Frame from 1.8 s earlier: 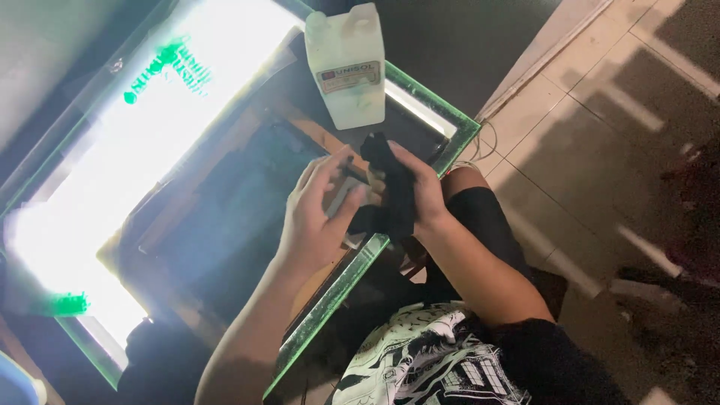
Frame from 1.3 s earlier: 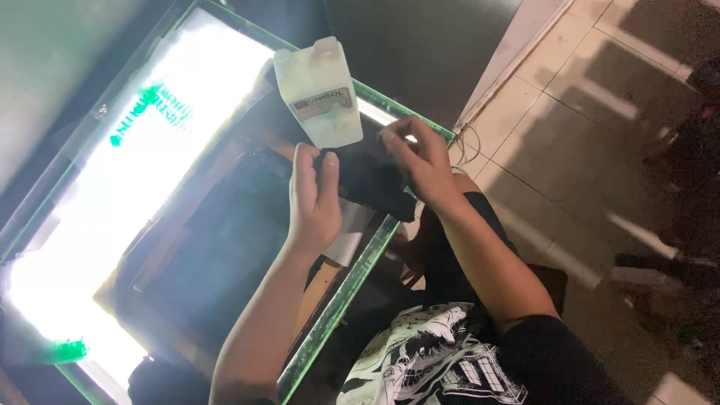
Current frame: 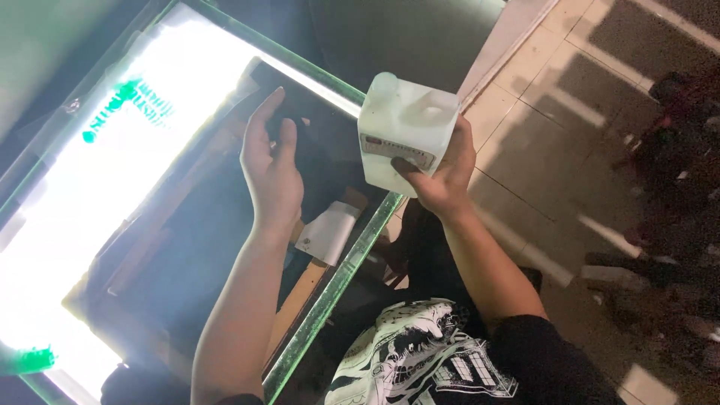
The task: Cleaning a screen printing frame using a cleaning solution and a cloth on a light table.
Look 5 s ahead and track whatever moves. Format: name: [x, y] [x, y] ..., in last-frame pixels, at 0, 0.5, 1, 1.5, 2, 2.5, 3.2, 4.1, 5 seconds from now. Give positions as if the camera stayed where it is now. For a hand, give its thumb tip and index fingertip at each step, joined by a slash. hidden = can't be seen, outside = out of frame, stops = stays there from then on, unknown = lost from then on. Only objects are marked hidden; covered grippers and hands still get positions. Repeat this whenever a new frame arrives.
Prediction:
black cleaning cloth: [295, 152] [316, 153] [358, 127] [420, 111] [452, 99] [430, 113] [408, 125] [422, 107] [406, 101]
white Unisol solvent jug: [405, 135] [400, 173] [419, 160] [446, 156] [470, 154] [461, 165] [448, 172] [453, 163] [457, 132]
left hand: [282, 119]/[274, 92] [332, 133]/[321, 133] [367, 125]/[371, 117] [422, 125]/[419, 106] [436, 118]/[455, 102] [411, 139]/[442, 130] [392, 158]/[423, 148] [432, 157]/[433, 114] [431, 144]/[403, 103]
right hand: [394, 159]/[436, 113] [395, 200]/[427, 143] [415, 186]/[452, 131] [434, 180]/[473, 129] [452, 171]/[499, 125] [450, 184]/[490, 137] [437, 191]/[473, 149] [441, 181]/[482, 133] [457, 170]/[483, 104]

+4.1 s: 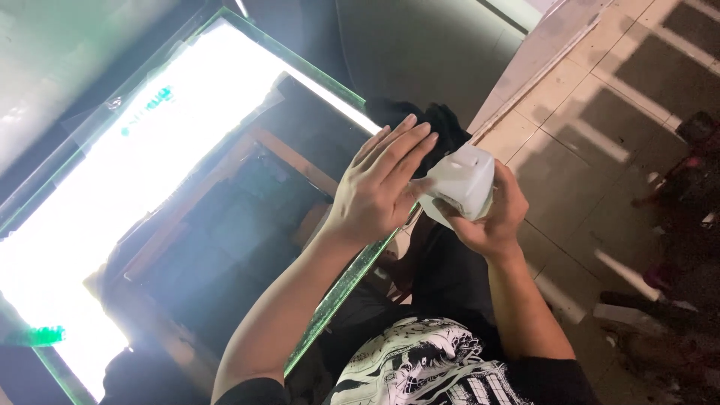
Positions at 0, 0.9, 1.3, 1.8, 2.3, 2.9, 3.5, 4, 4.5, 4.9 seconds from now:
black cleaning cloth: [428, 129] [415, 122] [400, 121] [446, 125] [428, 140] [428, 145] [425, 149] [388, 143] [387, 150] [390, 137]
white Unisol solvent jug: [457, 185] [461, 154] [463, 138] [462, 171] [458, 183] [456, 191] [453, 193] [446, 189] [445, 200] [448, 196]
left hand: [434, 176]/[437, 136] [436, 164]/[411, 125] [445, 167]/[373, 106] [446, 176]/[428, 116] [449, 186]/[428, 142] [444, 190]/[427, 147] [436, 195]/[420, 144] [393, 151]/[390, 143] [367, 131]/[366, 130] [395, 144]/[364, 109]
right hand: [446, 201]/[488, 158] [461, 191]/[489, 131] [475, 185]/[488, 96] [458, 193]/[492, 133] [447, 205]/[482, 143] [449, 210]/[477, 157] [444, 210]/[474, 155] [442, 209]/[474, 154] [444, 222]/[468, 165] [447, 216]/[476, 158]

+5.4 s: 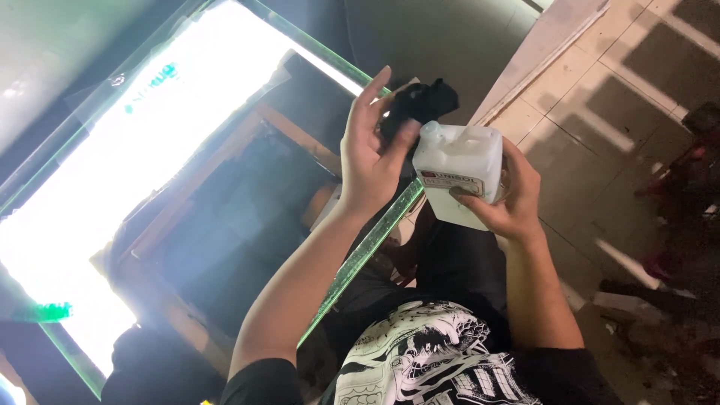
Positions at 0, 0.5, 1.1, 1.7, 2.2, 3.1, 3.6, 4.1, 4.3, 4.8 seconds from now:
black cleaning cloth: [419, 107] [397, 105] [403, 103] [409, 99] [456, 127] [432, 112] [388, 104] [359, 112] [343, 130] [358, 159]
white Unisol solvent jug: [459, 172] [459, 168] [458, 173] [454, 177] [463, 176] [436, 168] [409, 156] [397, 108] [400, 97] [390, 114]
left hand: [419, 125]/[389, 75] [383, 105]/[358, 76] [413, 119]/[406, 98] [385, 104]/[395, 82] [440, 145]/[452, 113] [381, 116]/[410, 100] [349, 121]/[373, 102] [343, 127]/[355, 115] [327, 117]/[317, 93] [354, 158]/[348, 130]
right hand: [457, 191]/[486, 139] [453, 190]/[490, 135] [449, 195]/[487, 139] [452, 198]/[485, 144] [450, 194]/[494, 147] [428, 180]/[478, 131] [396, 170]/[433, 121] [385, 131]/[419, 76] [387, 120]/[409, 69] [394, 183]/[395, 155]

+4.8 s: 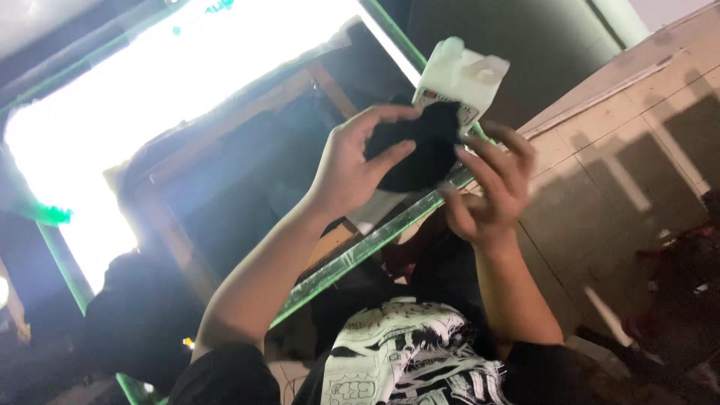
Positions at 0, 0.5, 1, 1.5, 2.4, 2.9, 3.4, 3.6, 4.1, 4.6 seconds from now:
black cleaning cloth: [419, 146] [396, 173] [387, 173] [373, 201] [346, 249] [340, 252] [346, 246] [356, 253] [354, 255] [336, 247]
left hand: [416, 143]/[417, 114] [405, 163]/[378, 153] [381, 146]/[356, 155] [341, 185]/[354, 184] [322, 252]/[317, 249] [318, 245]/[317, 247] [316, 242]/[312, 250] [317, 245]/[314, 247] [318, 245]/[315, 247] [317, 239]/[313, 245]
right hand: [448, 181]/[459, 152] [400, 151]/[404, 147] [398, 151]/[380, 126] [373, 192]/[366, 177] [346, 261]/[339, 240] [340, 269]/[330, 248] [345, 263]/[336, 244] [366, 261]/[352, 238] [350, 264]/[348, 259] [331, 253]/[325, 239]

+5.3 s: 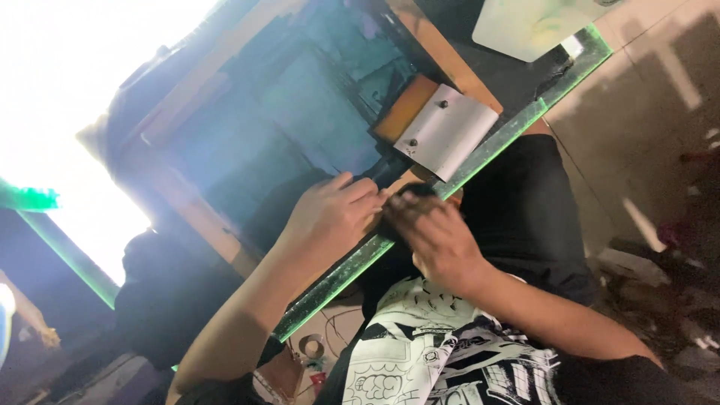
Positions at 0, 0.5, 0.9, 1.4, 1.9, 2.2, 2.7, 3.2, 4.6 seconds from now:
black cleaning cloth: [407, 207] [418, 204] [421, 204] [420, 203] [424, 201] [425, 200] [425, 204] [426, 200] [428, 198]
right hand: [408, 229]/[389, 215] [423, 216]/[397, 202] [423, 216]/[396, 204] [420, 228]/[395, 211] [424, 219]/[393, 206] [422, 222]/[392, 211] [419, 224]/[391, 215] [429, 221]/[397, 209] [423, 218]/[393, 210]

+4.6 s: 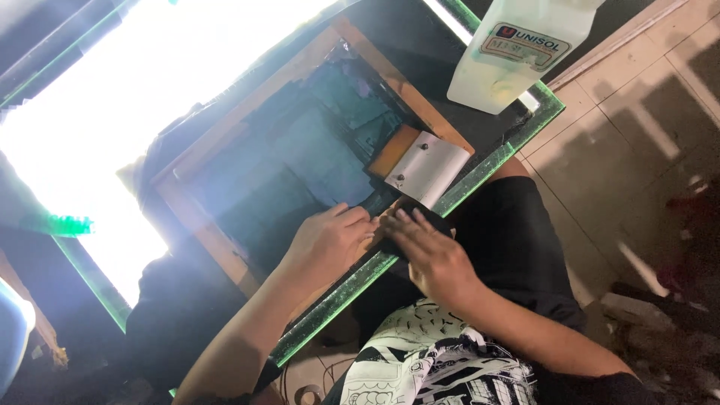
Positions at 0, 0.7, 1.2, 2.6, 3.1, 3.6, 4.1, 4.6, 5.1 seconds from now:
black cleaning cloth: [414, 223] [416, 234] [387, 210] [431, 137] [435, 121] [496, 20] [566, 12] [565, 13] [497, 48]
white Unisol solvent jug: [520, 51] [520, 51] [520, 51] [522, 40] [534, 54] [538, 97] [555, 109] [611, 86] [600, 64]
left hand: [373, 230]/[369, 233] [383, 240]/[388, 209] [374, 204]/[361, 204] [403, 81]/[411, 76] [415, 87]/[404, 66] [491, 9]/outside [557, 49]/outside [589, 115]/outside [546, 90]/outside
right hand: [410, 241]/[383, 233] [416, 227]/[408, 217] [450, 164]/[459, 142] [493, 75]/[540, 26] [499, 82]/[565, 31] [514, 132]/[575, 66] [535, 136]/[601, 71] [600, 128]/[647, 51] [579, 106]/outside

